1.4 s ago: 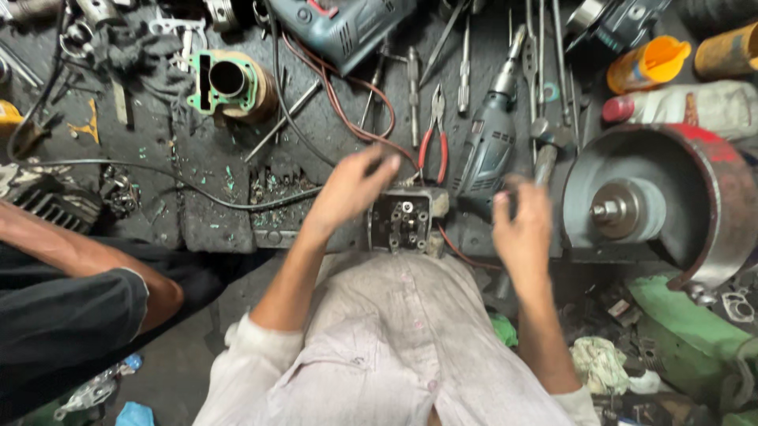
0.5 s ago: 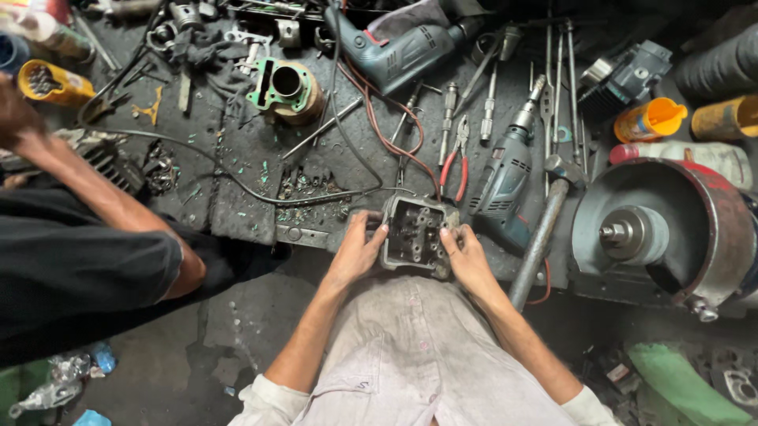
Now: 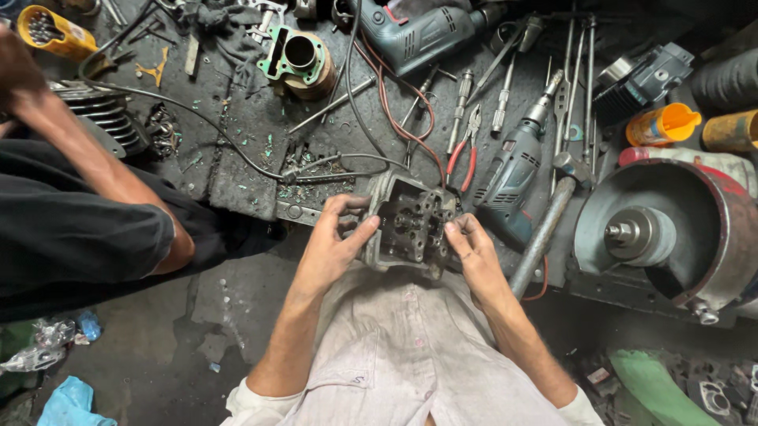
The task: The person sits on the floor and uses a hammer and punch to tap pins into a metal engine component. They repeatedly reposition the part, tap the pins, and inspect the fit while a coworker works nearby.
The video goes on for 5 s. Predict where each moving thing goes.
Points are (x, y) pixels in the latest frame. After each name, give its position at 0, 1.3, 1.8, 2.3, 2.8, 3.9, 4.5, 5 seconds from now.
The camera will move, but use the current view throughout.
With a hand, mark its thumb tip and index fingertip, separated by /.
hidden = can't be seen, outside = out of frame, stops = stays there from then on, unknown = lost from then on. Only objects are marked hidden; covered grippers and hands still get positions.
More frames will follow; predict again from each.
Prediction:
grey metal cylinder head: (410, 225) (412, 243) (394, 241) (403, 181) (397, 177) hidden hidden hidden
left hand: (376, 220)/(368, 201) (373, 263)/(365, 240) (356, 244)/(351, 225) (396, 174)/(386, 151) (271, 205)/(271, 205) (253, 163)/(252, 177) (252, 170)/(245, 187) (265, 177)/(258, 194)
right hand: (449, 227)/(449, 235) (471, 240)/(461, 253) (450, 246)/(441, 253) (435, 200)/(422, 204) (402, 149)/(400, 140) outside outside outside

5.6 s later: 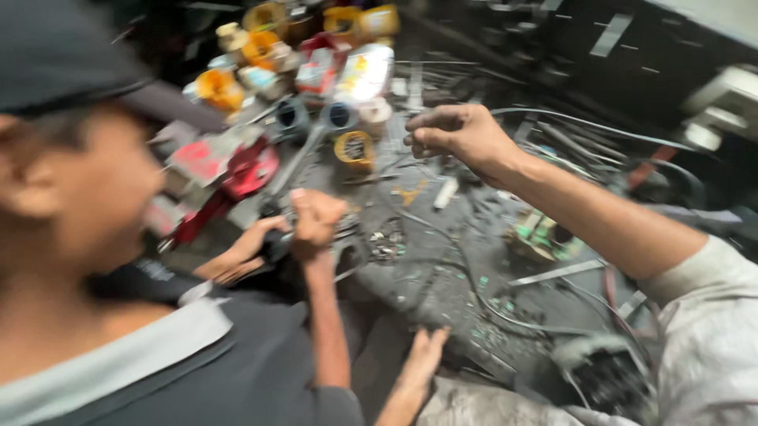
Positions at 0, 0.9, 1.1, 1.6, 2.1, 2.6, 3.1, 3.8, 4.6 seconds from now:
grey metal cylinder head: (602, 374) (602, 374) (599, 384) (598, 392) (605, 394) stops
left hand: (446, 324)/(442, 313) (506, 361)/(473, 334) (623, 417)/(583, 356) (617, 424)/(567, 373) (517, 357)/(513, 347) (519, 375)/(517, 367) (523, 385)/(524, 378) (534, 383)/(530, 368) (524, 355)/(532, 347)
right hand: (419, 135)/(412, 129) outside outside outside (633, 396)/(633, 384) (638, 406)/(637, 392) (648, 414)/(640, 395) (634, 405)/(627, 390) (701, 403)/(712, 392)

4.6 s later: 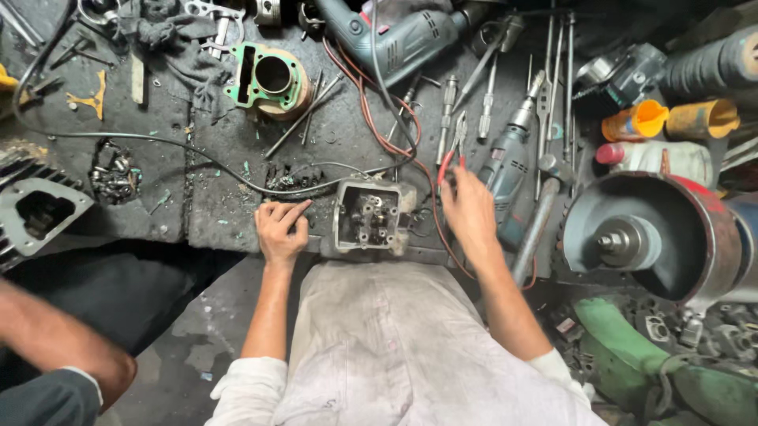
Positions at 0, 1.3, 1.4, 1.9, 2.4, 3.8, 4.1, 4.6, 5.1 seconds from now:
flat metal file: (475, 75) (545, 134) (560, 134) (602, 115) (577, 88) (626, 183) (747, 126) (562, 66) (501, 146)
screwdriver with worn yellow handle: hidden hidden hidden hidden hidden hidden (135, 101) (311, 250) (307, 210)
left hand: (304, 214)/(308, 203) (306, 203)/(299, 201) (306, 203)/(299, 202) (302, 199)/(297, 198) (266, 174)/(262, 176) unknown
right hand: (442, 183)/(451, 169) (538, 125)/(538, 118) (559, 124)/(550, 126) (653, 124)/(642, 110) (576, 80)/(561, 83) (650, 174)/(618, 169) outside/(757, 118) (585, 41)/(570, 47) (489, 147)/(488, 150)

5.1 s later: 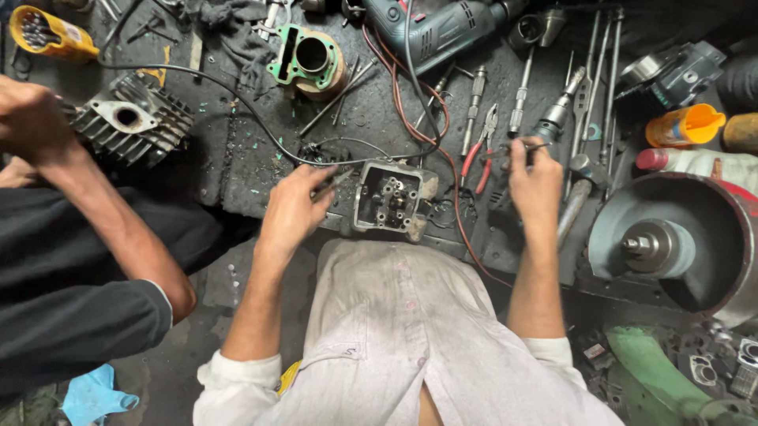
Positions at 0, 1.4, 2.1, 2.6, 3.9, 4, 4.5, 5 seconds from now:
flat metal file: (533, 144) (511, 148) (468, 181) (457, 181) (459, 195) (460, 197) stops
screwdriver with worn yellow handle: (329, 185) (328, 150) (377, 157) stops
left hand: (331, 195)/(332, 166) (338, 155)/(333, 146) (368, 138)/(372, 160) (368, 139)/(372, 162) (359, 146)/(368, 170) (360, 146)/(367, 172) (358, 148)/(364, 177) (358, 150)/(363, 180)
right hand: (518, 142)/(517, 145) (504, 148)/(495, 145) (472, 164)/(469, 181) (461, 165)/(458, 181) (473, 179)/(464, 196) (474, 181)/(464, 197) (477, 184)/(465, 201) (478, 189)/(467, 206)

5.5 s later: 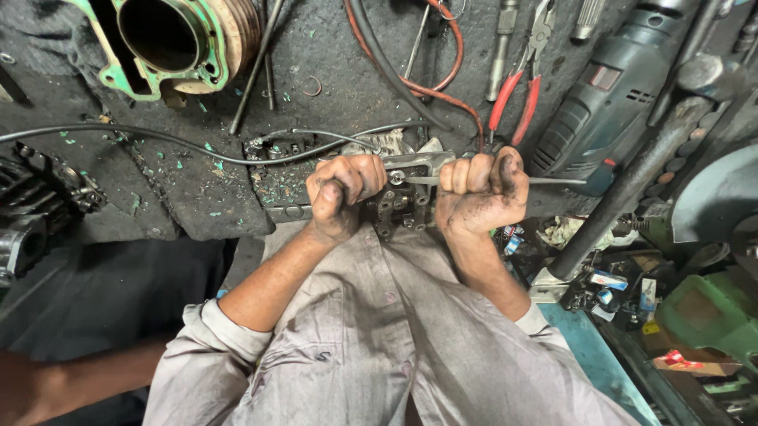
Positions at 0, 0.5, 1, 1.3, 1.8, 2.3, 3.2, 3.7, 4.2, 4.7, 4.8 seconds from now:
flat metal file: (493, 181) (487, 169) (492, 172) (490, 172) (489, 165) (491, 165) (491, 172) (491, 176) (597, 148) hidden hidden
screwdriver with worn yellow handle: (358, 173) (355, 172) (357, 171) (353, 173) (357, 169) (359, 166) (363, 169) (357, 172) (285, 145) (324, 39) (319, 38)
left hand: (328, 191)/(350, 198) (333, 184)/(352, 190) (333, 182)/(351, 189) (333, 179)/(350, 188) (338, 170)/(353, 179) (344, 171)/(356, 177) (340, 171)/(355, 175) (323, 174)/(348, 175) (245, 154)/(278, 146) (318, 77)/(335, 80) (316, 70)/(335, 73)
right hand: (518, 158)/(499, 176) (507, 146)/(491, 164) (514, 146)/(497, 169) (517, 143)/(499, 170) (497, 139)/(486, 160) (496, 143)/(488, 160) (498, 152)/(486, 168) (498, 153)/(487, 169) (619, 128)/(595, 137) (705, 29)/(698, 22) (646, 40)/(667, 17)

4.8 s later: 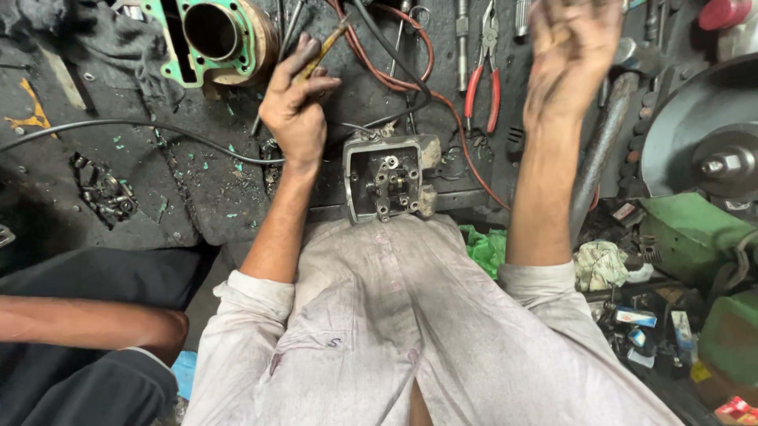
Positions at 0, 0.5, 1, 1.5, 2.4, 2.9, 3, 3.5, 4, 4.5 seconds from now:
long-handled hammer: (606, 136) (606, 136) (606, 136) (606, 136) (606, 136) (606, 136) (606, 136) (604, 123) (615, 156) (558, 208)
knurled steel punch: (462, 41) (462, 41) (502, 122) (336, 141) (309, 137) (416, 136) (416, 136) (407, 132) stops
screwdriver with worn yellow handle: (322, 50) (320, 35) (306, 45) stops
left hand: (320, 79)/(335, 74) (330, 71)/(319, 38) (417, 134)/(420, 84) (366, 134)/(346, 142) (337, 140)/(315, 149) (453, 136)/(427, 151) (451, 132)/(425, 149) (439, 128)/(413, 145) (437, 127)/(411, 146) (435, 135)/(420, 143)
right hand: (565, 17)/(575, 1) (453, 75)/(475, 68) (522, 192)/(485, 168) (419, 184)/(447, 126) (440, 170)/(451, 125) (599, 114)/(657, 77) (581, 116)/(635, 88) (593, 109)/(631, 85) (611, 129)/(612, 113) (536, 188)/(504, 151)

